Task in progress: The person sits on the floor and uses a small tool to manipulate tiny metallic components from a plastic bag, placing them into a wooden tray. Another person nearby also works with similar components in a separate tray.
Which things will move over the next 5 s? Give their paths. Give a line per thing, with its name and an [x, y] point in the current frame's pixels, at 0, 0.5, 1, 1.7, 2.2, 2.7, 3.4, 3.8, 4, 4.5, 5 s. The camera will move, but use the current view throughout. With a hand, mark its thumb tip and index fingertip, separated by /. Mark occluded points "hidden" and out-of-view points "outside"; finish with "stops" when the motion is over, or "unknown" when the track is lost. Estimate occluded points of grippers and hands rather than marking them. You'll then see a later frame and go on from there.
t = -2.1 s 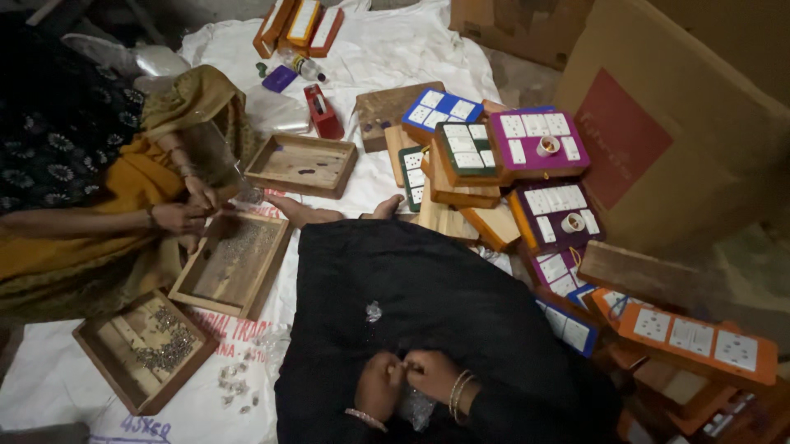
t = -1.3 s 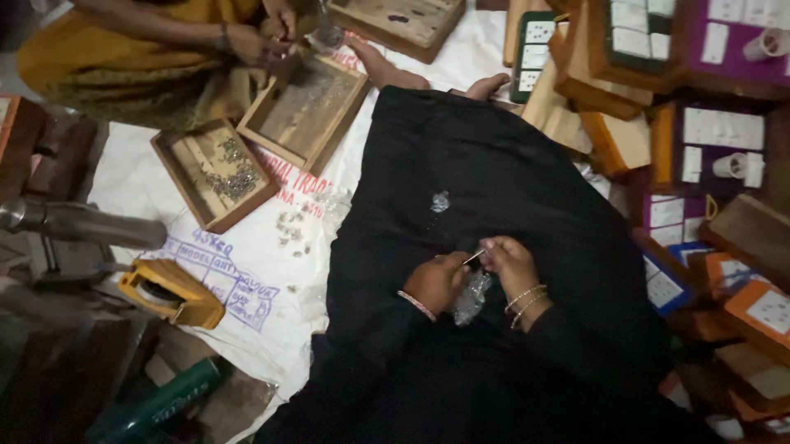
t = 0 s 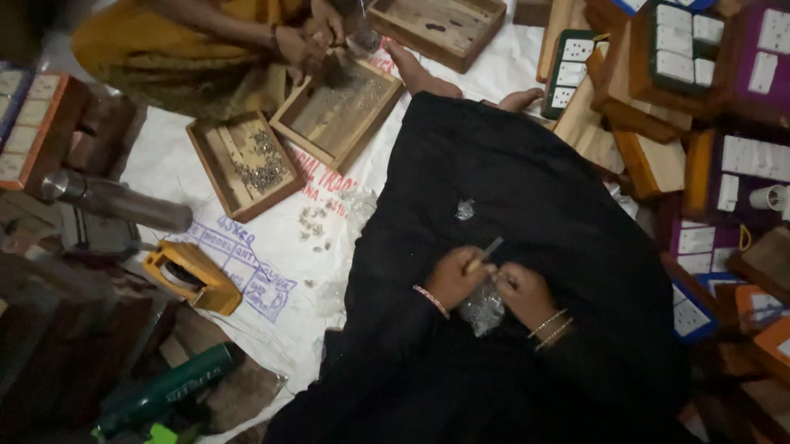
small thin screwdriver: [483, 254] [477, 252] [473, 254] [473, 258] [479, 263] [473, 260] [450, 225] [474, 240] [491, 275] [458, 258] [468, 256]
small clear plastic component: [496, 273] [487, 270] [487, 269] [487, 272] [487, 276] [484, 275] [462, 214] [480, 214] stops
left hand: [484, 265]/[479, 262] [480, 269]/[484, 269] [477, 267]/[478, 267] [473, 269]/[468, 271] [485, 277]/[483, 276] [482, 276]/[480, 279] [457, 229]/[458, 227] [473, 255]/[461, 256] [488, 292]/[478, 279] [461, 264]/[463, 261] [475, 268]/[474, 264]
right hand: [494, 287]/[492, 288] [489, 275]/[486, 272] [487, 276]/[484, 279] [496, 273]/[493, 273] [491, 277]/[489, 277] [490, 274]/[487, 275] [491, 274]/[487, 269] [517, 258]/[514, 254] [516, 258]/[514, 256] [486, 259]/[487, 252] [482, 275]/[484, 269]

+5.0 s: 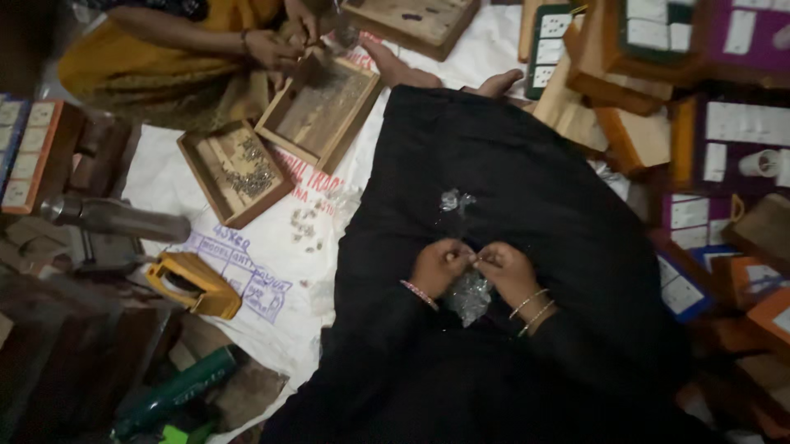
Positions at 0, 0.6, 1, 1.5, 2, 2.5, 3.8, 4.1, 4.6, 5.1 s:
small thin screwdriver: [458, 245] [462, 250] [462, 248] [462, 246] [480, 264] [477, 252] [473, 249] [463, 242] stops
small clear plastic component: [473, 258] [471, 259] [472, 260] [475, 256] [486, 261] [492, 249] [477, 261] [475, 257] [472, 263] [476, 264]
left hand: [466, 256]/[465, 252] [468, 260]/[466, 259] [465, 259]/[462, 258] [467, 261]/[469, 261] [473, 271]/[470, 267] [473, 264]/[478, 250] [469, 260]/[467, 252] [465, 256]/[467, 257] [458, 257]/[454, 254] [464, 260]/[464, 254]
right hand: [475, 263]/[477, 257] [478, 260]/[473, 258] [476, 264]/[473, 260] [479, 259]/[477, 259] [485, 266]/[480, 269] [497, 243]/[491, 243] [475, 275]/[474, 270] [476, 262]/[473, 262] [479, 271]/[477, 272] [481, 263]/[478, 264]

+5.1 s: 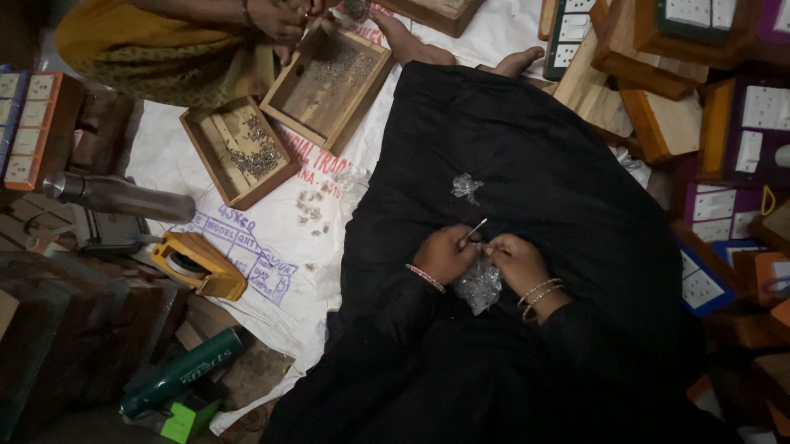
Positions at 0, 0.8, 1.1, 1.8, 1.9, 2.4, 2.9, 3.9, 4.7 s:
small thin screwdriver: [473, 231] [461, 223] [450, 185] [466, 231] [464, 230] [468, 234] [472, 238] [471, 236] [483, 243]
small clear plastic component: [485, 250] [472, 228] [458, 188] hidden hidden hidden hidden hidden hidden
small clear plastic component: hidden hidden hidden [474, 245] [477, 247] [483, 249] [483, 250] [484, 251] [504, 229]
left hand: [474, 246]/[474, 240] [463, 225]/[466, 223] [457, 202]/[449, 191] [470, 246]/[472, 248] [469, 247]/[470, 247] [474, 252]/[477, 250] [478, 253]/[479, 255] [472, 249]/[474, 250] [470, 254]/[482, 238]
right hand: [490, 250]/[487, 251] [492, 248]/[489, 248] [504, 236]/[501, 236] [481, 250]/[479, 246] [479, 251]/[478, 250] [487, 246]/[484, 251] [486, 247]/[483, 255] [483, 253]/[480, 256] [507, 230]/[501, 231]

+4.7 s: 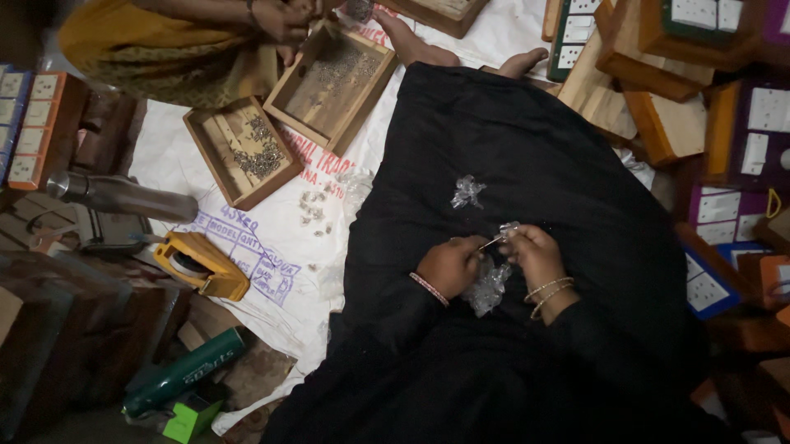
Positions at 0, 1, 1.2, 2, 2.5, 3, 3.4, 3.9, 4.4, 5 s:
small thin screwdriver: [486, 244] [485, 243] [485, 238] [477, 234] [463, 223] [466, 228] [466, 229] [463, 228] [475, 227] [464, 230]
small clear plastic component: [507, 231] [494, 238] [489, 244] [491, 251] [483, 262] [482, 257] [479, 255] [472, 237] hidden hidden
left hand: [474, 256]/[485, 240] [480, 251]/[472, 245] [476, 248]/[468, 244] [478, 250]/[481, 249] [464, 242]/[462, 241] [467, 246]/[469, 241] [470, 249]/[474, 245] [462, 236]/[466, 234] [464, 233]/[457, 233] [468, 247]/[472, 246]
right hand: [510, 232]/[504, 232] [492, 244]/[490, 249] [488, 250]/[487, 252] [489, 257]/[487, 254] [486, 269]/[485, 269] [483, 265]/[486, 265] [486, 262]/[485, 262] [495, 252]/[488, 255] [511, 236]/[507, 234] [482, 254]/[479, 251]

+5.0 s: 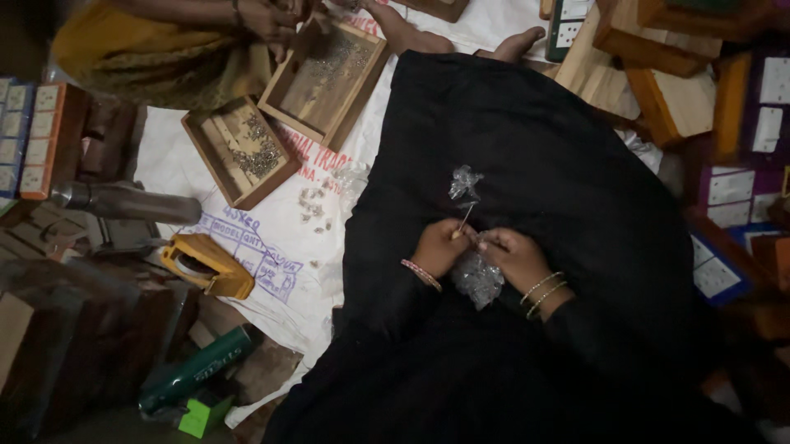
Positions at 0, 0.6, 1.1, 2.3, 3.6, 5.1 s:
small thin screwdriver: [464, 220] [470, 225] [489, 232] hidden [481, 225] [478, 224]
left hand: [468, 237]/[472, 236] [475, 242]/[479, 241] [479, 247]/[478, 241] [480, 255]/[479, 245] [479, 241]/[474, 231] [471, 239]/[467, 237]

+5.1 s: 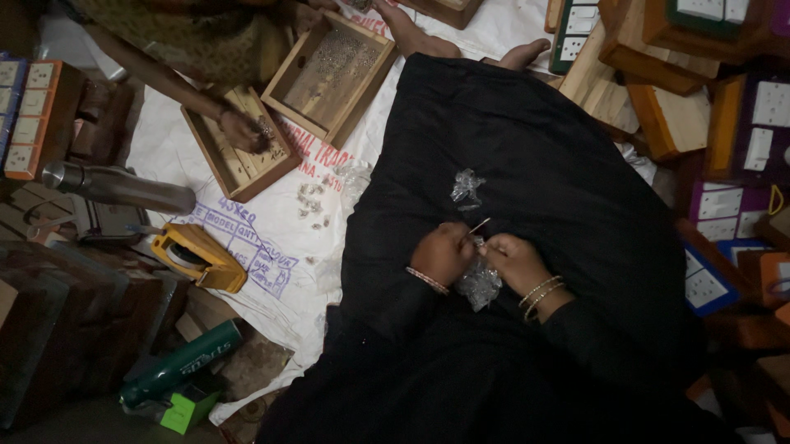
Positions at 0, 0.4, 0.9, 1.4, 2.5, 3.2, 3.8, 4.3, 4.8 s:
small thin screwdriver: [476, 228] [473, 231] [472, 233] [451, 198] [481, 237] [456, 229] [461, 230] [476, 232] [485, 243]
small clear plastic component: [480, 244] [483, 242] [484, 243] [463, 196] hidden hidden hidden hidden hidden
small clear plastic component: hidden hidden hidden hidden hidden [474, 244] [474, 243] [488, 243] [496, 236]
left hand: [469, 243]/[465, 241] [467, 244]/[467, 241] [472, 245]/[474, 242] [458, 202]/[457, 200] [476, 249]/[466, 248] [466, 247]/[468, 239] [473, 248]/[474, 247] [472, 247]/[470, 235] [474, 255]/[479, 241]
right hand: [483, 250]/[482, 255] [489, 246]/[489, 247] [487, 246]/[486, 244] [488, 249]/[485, 252] [535, 221]/[521, 220] [479, 252]/[475, 248] [483, 251]/[479, 247] [495, 238]/[489, 238] [499, 231]/[494, 232]

